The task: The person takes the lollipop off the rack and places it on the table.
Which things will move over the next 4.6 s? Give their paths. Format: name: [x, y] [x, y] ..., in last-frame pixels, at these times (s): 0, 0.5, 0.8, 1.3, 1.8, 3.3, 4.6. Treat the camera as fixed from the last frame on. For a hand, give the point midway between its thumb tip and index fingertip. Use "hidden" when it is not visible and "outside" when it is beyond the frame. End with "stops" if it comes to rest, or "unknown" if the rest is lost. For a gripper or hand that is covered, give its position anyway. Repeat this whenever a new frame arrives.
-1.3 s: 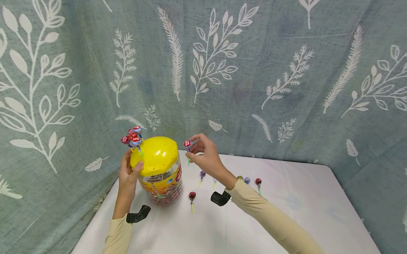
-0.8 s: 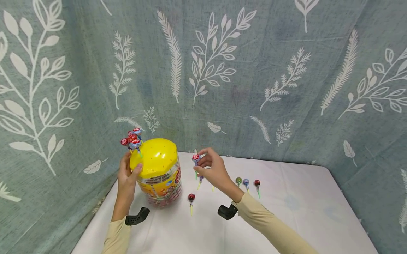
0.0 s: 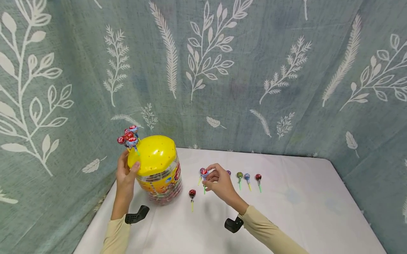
blue lollipop with green stick: [205, 174] [212, 187] [213, 196] [213, 200] stops
blue lollipop with green stick: [132, 143] [132, 143] [132, 143] [132, 143] [132, 143] [132, 143] [139, 138]
right hand: [196, 175] [203, 188] [205, 196] [205, 197] [201, 185] [147, 141] [133, 138]

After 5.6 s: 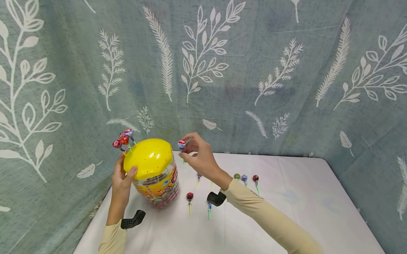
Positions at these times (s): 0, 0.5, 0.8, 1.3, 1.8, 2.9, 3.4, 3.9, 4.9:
blue lollipop with green stick: [182, 146] [198, 153] [203, 160] [213, 168] [219, 178] [226, 201] [225, 204] stops
right hand: [174, 147] [189, 154] [194, 161] [203, 169] [209, 180] [216, 201] [215, 190] [199, 170] [157, 137]

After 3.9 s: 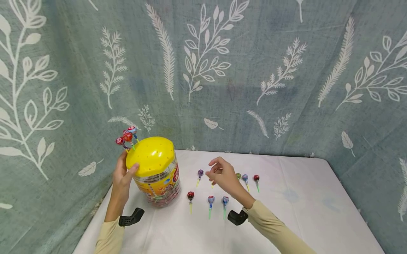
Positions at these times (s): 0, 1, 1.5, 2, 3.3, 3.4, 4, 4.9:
blue lollipop with yellow stick: [132, 131] [132, 131] [132, 131] [133, 133] [147, 128] [150, 129] [162, 133] [185, 147]
right hand: [200, 169] [159, 136] [133, 130] [126, 134] [139, 128] [142, 129] [154, 134] [177, 147]

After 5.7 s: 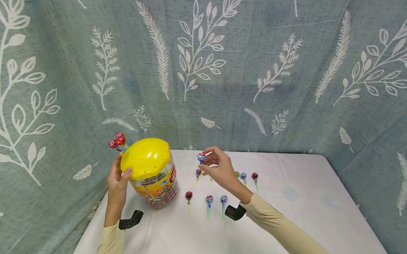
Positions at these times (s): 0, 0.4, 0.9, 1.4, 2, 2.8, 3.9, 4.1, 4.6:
blue lollipop with yellow stick: [202, 159] [212, 169] [213, 178] [222, 184] [233, 198] [233, 206] stops
right hand: [193, 160] [202, 168] [211, 178] [219, 187] [230, 198] [230, 197] [199, 158] [191, 153] [170, 143]

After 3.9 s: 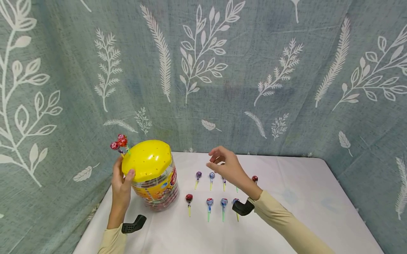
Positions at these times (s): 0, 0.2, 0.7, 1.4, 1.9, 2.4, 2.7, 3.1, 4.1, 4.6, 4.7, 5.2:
red lollipop with green stick: [122, 143] [122, 143] [122, 143] [122, 143] [122, 143] [123, 142] [127, 134] [134, 129] [172, 132] [186, 138] [188, 138] [197, 142]
right hand: [200, 160] [193, 155] [172, 145] [133, 139] [116, 143] [116, 142] [118, 135] [127, 129] [165, 133] [179, 138] [181, 139] [190, 143]

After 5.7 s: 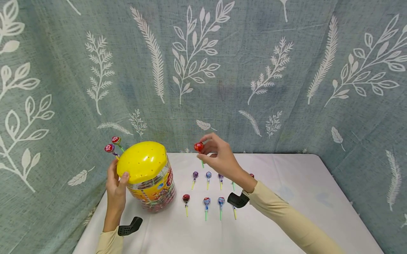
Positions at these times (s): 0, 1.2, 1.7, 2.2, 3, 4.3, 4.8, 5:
red lollipop with green stick: [199, 148] [223, 165] [235, 178] [244, 188] [247, 204] [243, 209] stops
right hand: [191, 149] [215, 167] [226, 178] [235, 189] [238, 206] [211, 173] [195, 157] [187, 149]

